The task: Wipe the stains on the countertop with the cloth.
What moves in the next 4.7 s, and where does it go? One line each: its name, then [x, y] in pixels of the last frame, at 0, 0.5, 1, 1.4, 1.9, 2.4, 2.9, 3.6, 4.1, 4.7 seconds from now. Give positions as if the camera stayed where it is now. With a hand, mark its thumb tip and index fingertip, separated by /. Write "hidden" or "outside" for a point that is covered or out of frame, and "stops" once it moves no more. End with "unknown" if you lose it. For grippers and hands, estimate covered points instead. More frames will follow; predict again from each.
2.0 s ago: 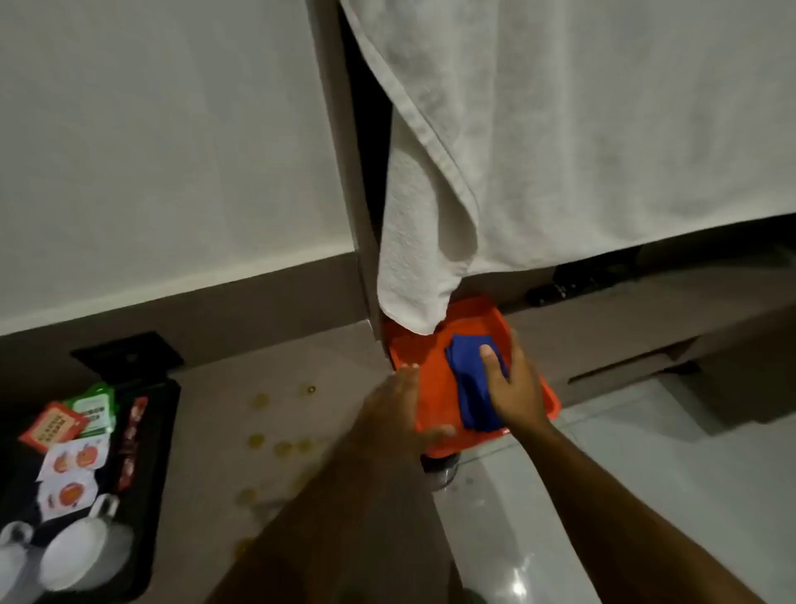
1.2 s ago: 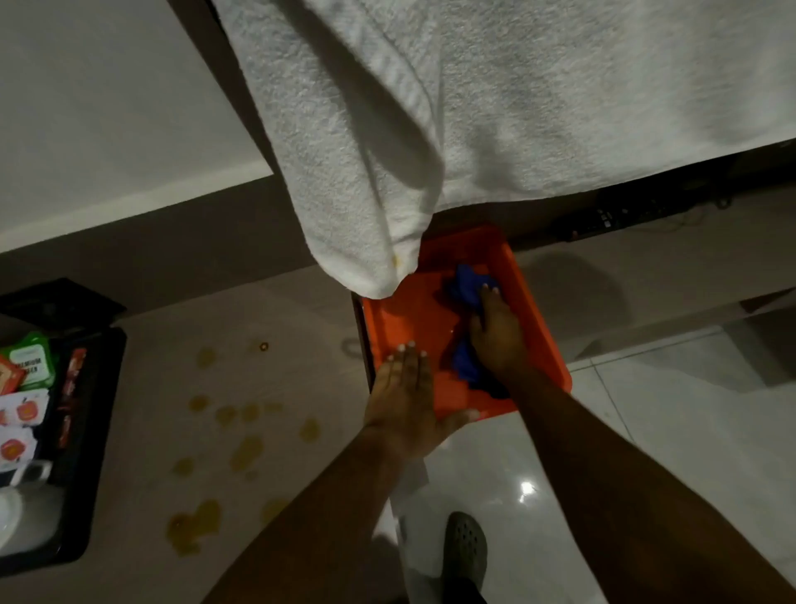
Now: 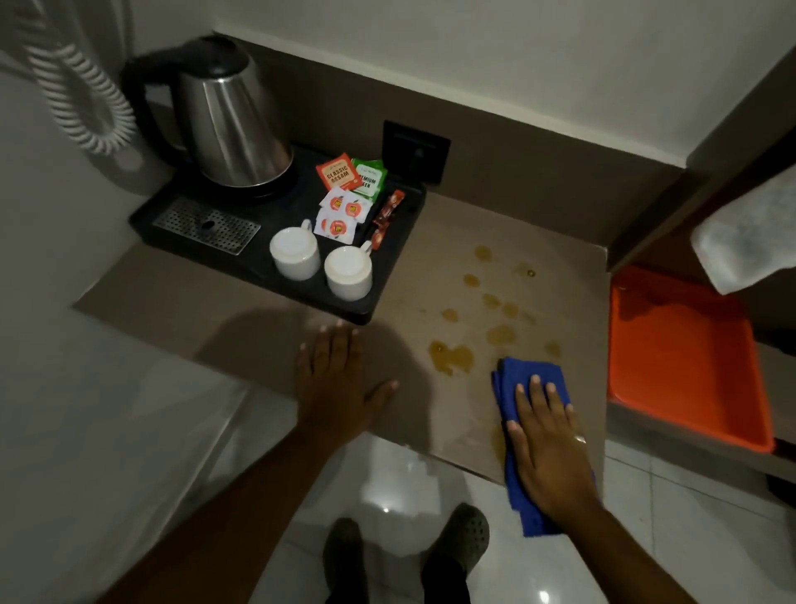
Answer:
blue cloth: [532, 436] [514, 441] [478, 435] [470, 393] [508, 378] [548, 406] [404, 401] [434, 402] [529, 380] [548, 348]
left hand: [394, 383]/[353, 339] [344, 344]/[290, 312] [336, 344]/[277, 309] [336, 343]/[277, 309] [335, 343]/[279, 313] [333, 341]/[278, 311] [328, 342]/[276, 311] [328, 341]/[279, 311] [330, 340]/[278, 307] [337, 333]/[282, 306]
right hand: [515, 421]/[525, 384] [503, 440]/[509, 401] [459, 438]/[467, 397] [447, 369]/[477, 343] [485, 349]/[516, 329] [527, 386]/[550, 357] [374, 407]/[383, 364] [399, 394]/[413, 354] [508, 359]/[539, 340] [525, 329]/[551, 308]

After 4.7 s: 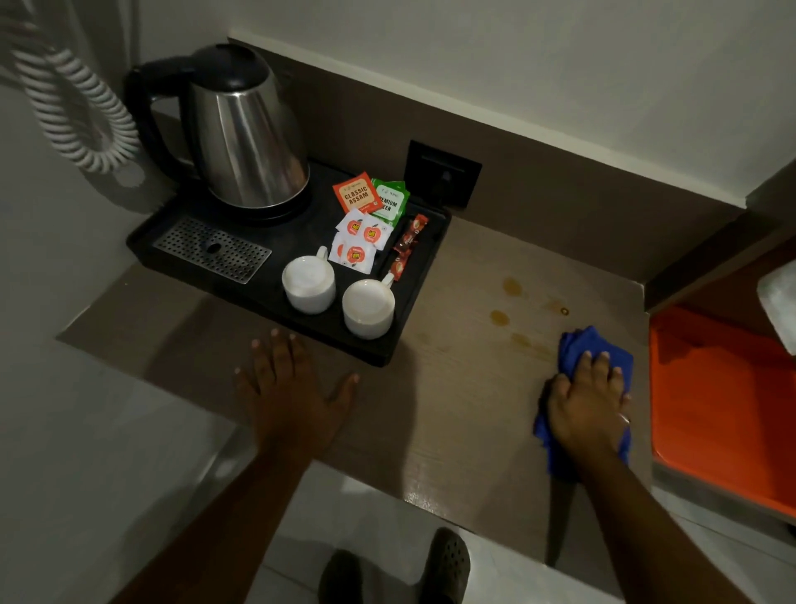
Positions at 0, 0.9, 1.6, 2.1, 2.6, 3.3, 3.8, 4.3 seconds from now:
blue cloth: [587, 401] [565, 441] [596, 355] [601, 333] [591, 317] [570, 313] [539, 287] [489, 334]
right hand: [561, 377]/[588, 353] [537, 433]/[546, 389] [574, 340]/[597, 316] [583, 319]/[603, 298] [572, 305]/[585, 281] [550, 302]/[564, 277] [521, 288]/[529, 254] [464, 330]/[478, 292]

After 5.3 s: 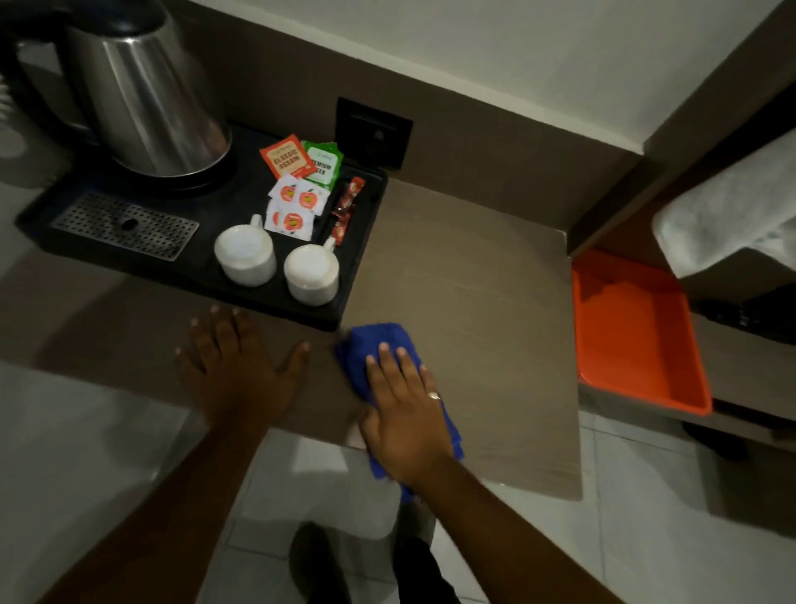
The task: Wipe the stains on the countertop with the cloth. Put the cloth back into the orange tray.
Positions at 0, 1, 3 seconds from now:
blue cloth: [396, 399] [461, 363] [714, 352]
left hand: [303, 349]/[235, 320] [301, 348]/[234, 320] [629, 375]/[603, 326]
right hand: [371, 412]/[375, 359] [440, 363]/[449, 322] [728, 337]/[719, 329]

